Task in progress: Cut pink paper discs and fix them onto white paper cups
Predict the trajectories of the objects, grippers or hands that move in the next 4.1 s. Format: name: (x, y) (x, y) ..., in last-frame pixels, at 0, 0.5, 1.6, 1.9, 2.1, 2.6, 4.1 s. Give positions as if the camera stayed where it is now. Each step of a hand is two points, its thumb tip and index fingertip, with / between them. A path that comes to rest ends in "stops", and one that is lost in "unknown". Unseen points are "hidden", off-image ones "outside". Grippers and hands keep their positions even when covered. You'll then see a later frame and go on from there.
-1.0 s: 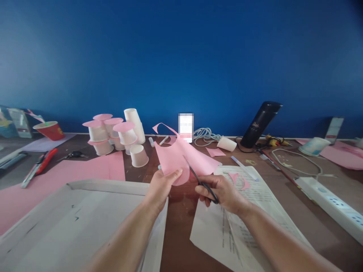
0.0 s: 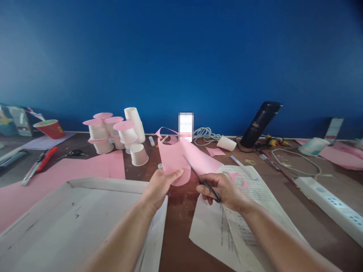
pink paper sheet with cutouts: (191, 157) (192, 156) (193, 151) (195, 150) (197, 151) (199, 149) (211, 145)
right hand: (196, 190)/(202, 193) (196, 189)/(204, 194) (198, 188)/(191, 176) (199, 189)/(191, 174) (199, 189)/(194, 187) (199, 188)/(192, 184) (202, 189)/(194, 183)

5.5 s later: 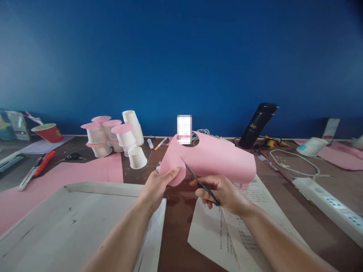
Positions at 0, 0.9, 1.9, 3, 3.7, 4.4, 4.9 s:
pink paper sheet with cutouts: (213, 158) (224, 163) (229, 165) (231, 167) stops
left hand: (180, 167)/(182, 166) (184, 172)/(184, 174) (180, 168)/(182, 168) (184, 173)/(185, 173) (184, 173)/(185, 171) stops
right hand: (196, 193)/(190, 186) (196, 192)/(190, 189) (195, 188)/(192, 187) (194, 188)/(191, 187) (195, 186)/(196, 191) stops

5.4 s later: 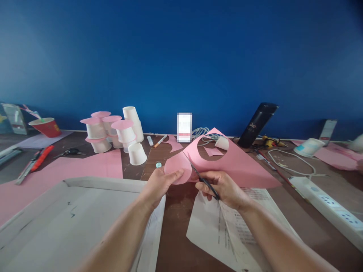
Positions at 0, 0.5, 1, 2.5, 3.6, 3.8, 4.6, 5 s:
pink paper sheet with cutouts: (234, 164) (234, 164) (234, 164) (233, 171) (234, 175) (236, 176) (236, 172) (236, 172)

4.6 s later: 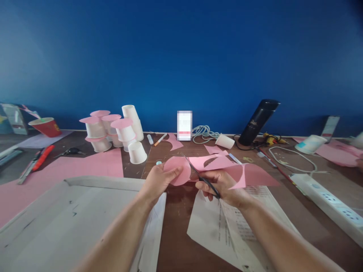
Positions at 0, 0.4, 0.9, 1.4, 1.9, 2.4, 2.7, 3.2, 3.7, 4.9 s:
pink paper sheet with cutouts: (236, 170) (236, 169) (238, 167) (238, 167) (237, 170) (238, 168) (239, 168) (238, 168) (238, 168) (236, 161)
right hand: (195, 184)/(192, 186) (196, 185)/(192, 184) (197, 185)/(193, 187) (196, 185)/(199, 191) (196, 186)/(195, 188) (196, 186)/(194, 189) (196, 186)/(193, 188) (196, 186)/(200, 192) (196, 185)/(196, 189) (194, 180)/(190, 178)

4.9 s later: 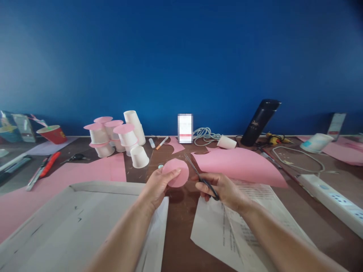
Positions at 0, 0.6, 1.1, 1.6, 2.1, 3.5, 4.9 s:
black-handled scissors: (204, 181) (202, 184) (202, 184) (201, 183) (201, 184) (205, 172) (198, 185)
pink paper disc: (176, 173) (175, 173) (175, 172) (176, 173) (176, 173) (182, 180) (173, 172)
left hand: (182, 168)/(181, 168) (181, 168)/(181, 168) (181, 168)/(182, 167) (182, 169)/(182, 169) (182, 169)/(182, 168) (188, 177)/(189, 172) (178, 166)/(178, 165)
right hand: (196, 184)/(192, 181) (193, 187)/(190, 185) (193, 187)/(190, 186) (193, 187)/(190, 185) (193, 187)/(190, 184) (196, 179)/(195, 170) (189, 188)/(185, 183)

